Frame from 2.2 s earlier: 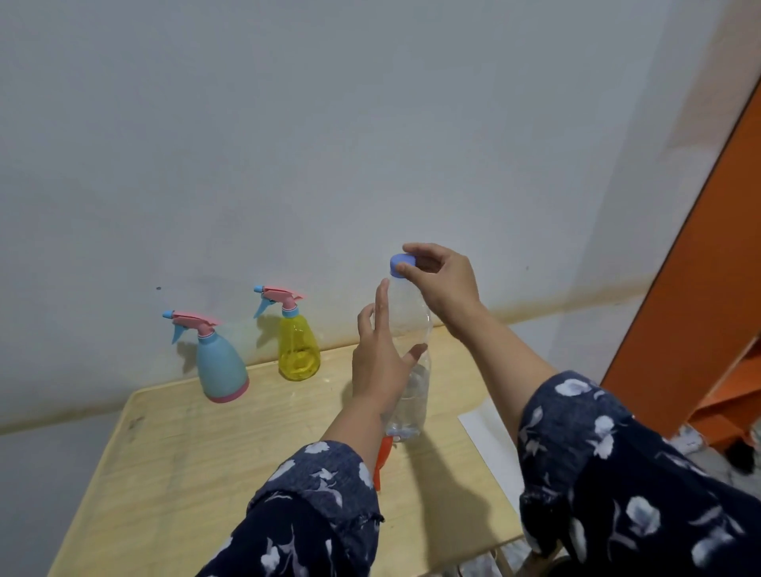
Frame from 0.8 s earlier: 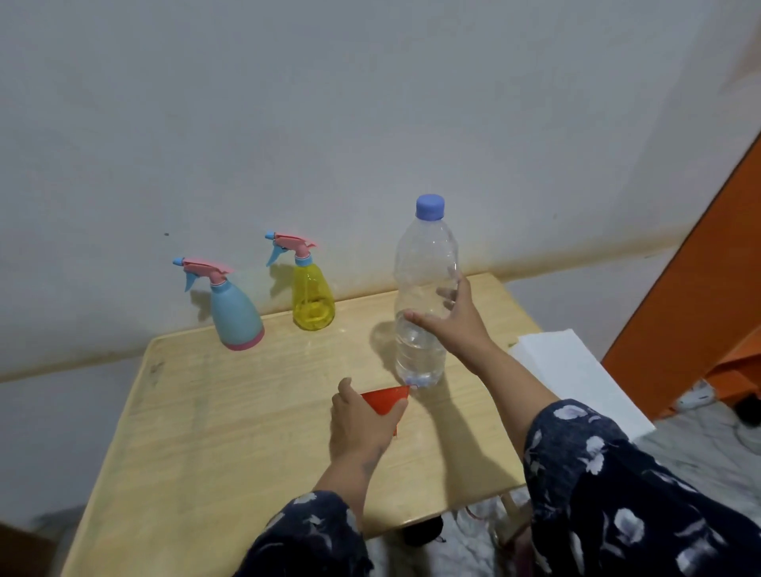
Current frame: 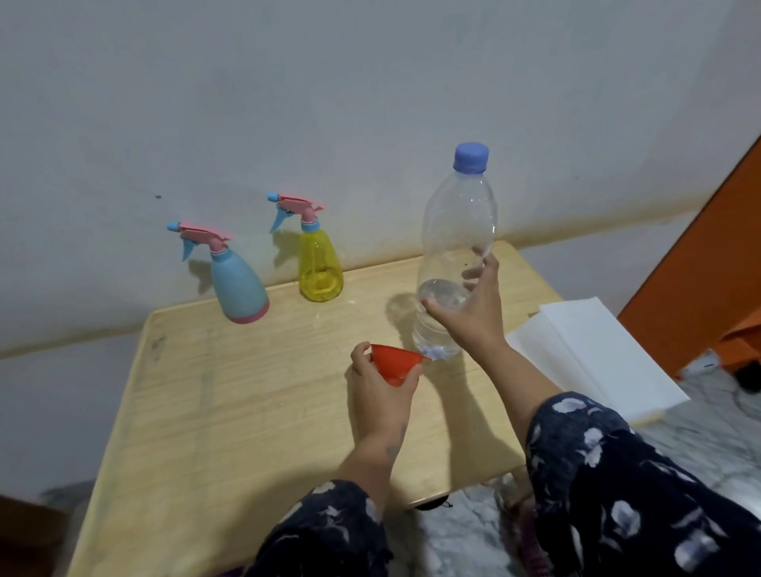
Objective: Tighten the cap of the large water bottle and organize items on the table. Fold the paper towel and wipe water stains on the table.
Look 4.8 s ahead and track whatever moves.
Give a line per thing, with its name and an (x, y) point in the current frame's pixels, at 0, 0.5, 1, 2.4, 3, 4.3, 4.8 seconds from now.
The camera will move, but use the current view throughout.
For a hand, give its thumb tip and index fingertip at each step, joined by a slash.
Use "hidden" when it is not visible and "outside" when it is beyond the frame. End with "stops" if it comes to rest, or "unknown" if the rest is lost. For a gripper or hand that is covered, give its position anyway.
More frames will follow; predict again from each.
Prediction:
large clear water bottle with blue cap: (455, 252) (480, 205) (485, 171) (477, 182) stops
red plastic funnel: (394, 363) (400, 270) (425, 262) (418, 264) stops
white paper towel sheet: (612, 355) (612, 355) (612, 355) (612, 355) (599, 338) (632, 321) (654, 328)
left hand: (425, 362)/(371, 341) (418, 284)/(387, 255) (437, 273)/(412, 252) (501, 341)/(487, 329) (508, 343)/(501, 342) (591, 359)/(564, 301) (590, 362)/(567, 301)
right hand: (423, 297)/(473, 249) (447, 240)/(495, 197) (462, 206)/(497, 168) (584, 324)/(581, 308) (606, 370)/(596, 359) (638, 323)/(617, 333) (653, 276)/(672, 320)

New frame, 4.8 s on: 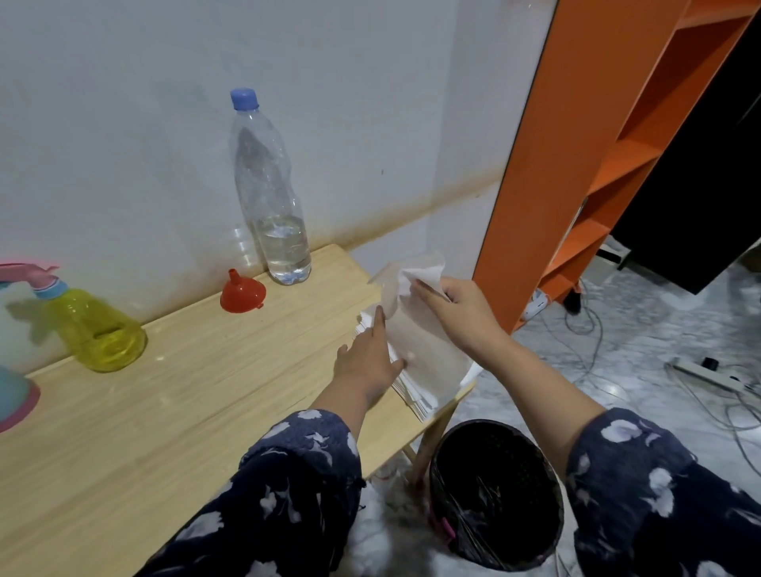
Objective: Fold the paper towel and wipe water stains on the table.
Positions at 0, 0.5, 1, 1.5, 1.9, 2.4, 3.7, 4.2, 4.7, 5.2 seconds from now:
white paper towel sheet: (422, 327) (393, 319) (235, 325) (58, 464) (88, 451) (80, 445) (59, 527) outside outside outside
left hand: (406, 359)/(378, 303) (291, 279)/(303, 271) (137, 320)/(195, 337) outside (36, 463)/(12, 429) (44, 456)/(31, 426) outside/(22, 554) outside outside outside
right hand: (412, 277)/(437, 314) (394, 253)/(395, 290) (216, 287)/(205, 284) (102, 395)/(97, 380) (129, 398)/(109, 385) (98, 434)/(104, 394) (118, 539)/(120, 493) outside/(125, 550) outside (185, 521)/(165, 519)

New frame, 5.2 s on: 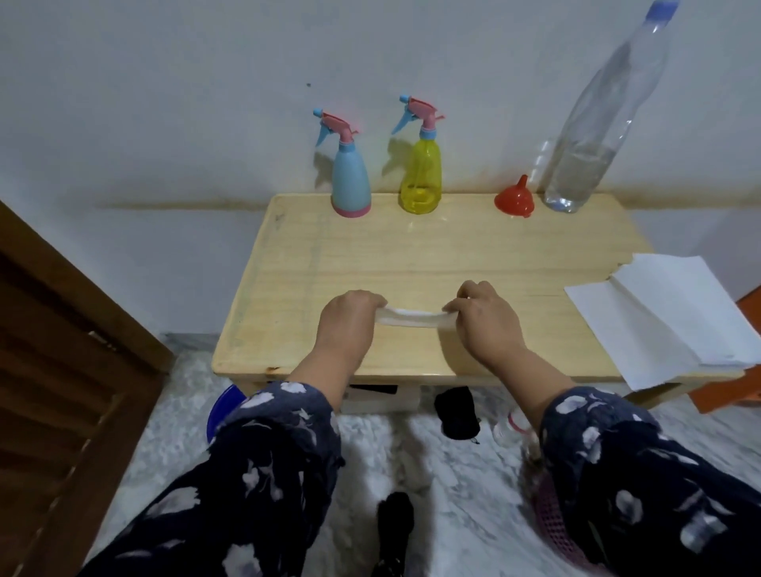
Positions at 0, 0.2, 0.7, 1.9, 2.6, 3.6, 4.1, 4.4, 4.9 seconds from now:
white paper towel sheet: (416, 318) (429, 266) (443, 223) (481, 309) (502, 363) (500, 231) (523, 285) (538, 339) (598, 374)
left hand: (364, 307)/(383, 291) (383, 257)/(399, 246) (411, 233)/(416, 227) (482, 332)/(459, 306) (455, 374)/(469, 364) (493, 248)/(481, 230) (511, 300)/(499, 282) (526, 368)/(512, 341) (556, 381)/(567, 371)
right hand: (464, 311)/(447, 305) (478, 255)/(463, 252) (477, 234)/(474, 237) (504, 330)/(499, 308) (532, 378)/(522, 372) (521, 240)/(516, 239) (554, 295)/(539, 300) (561, 372)/(557, 355) (650, 397)/(625, 384)

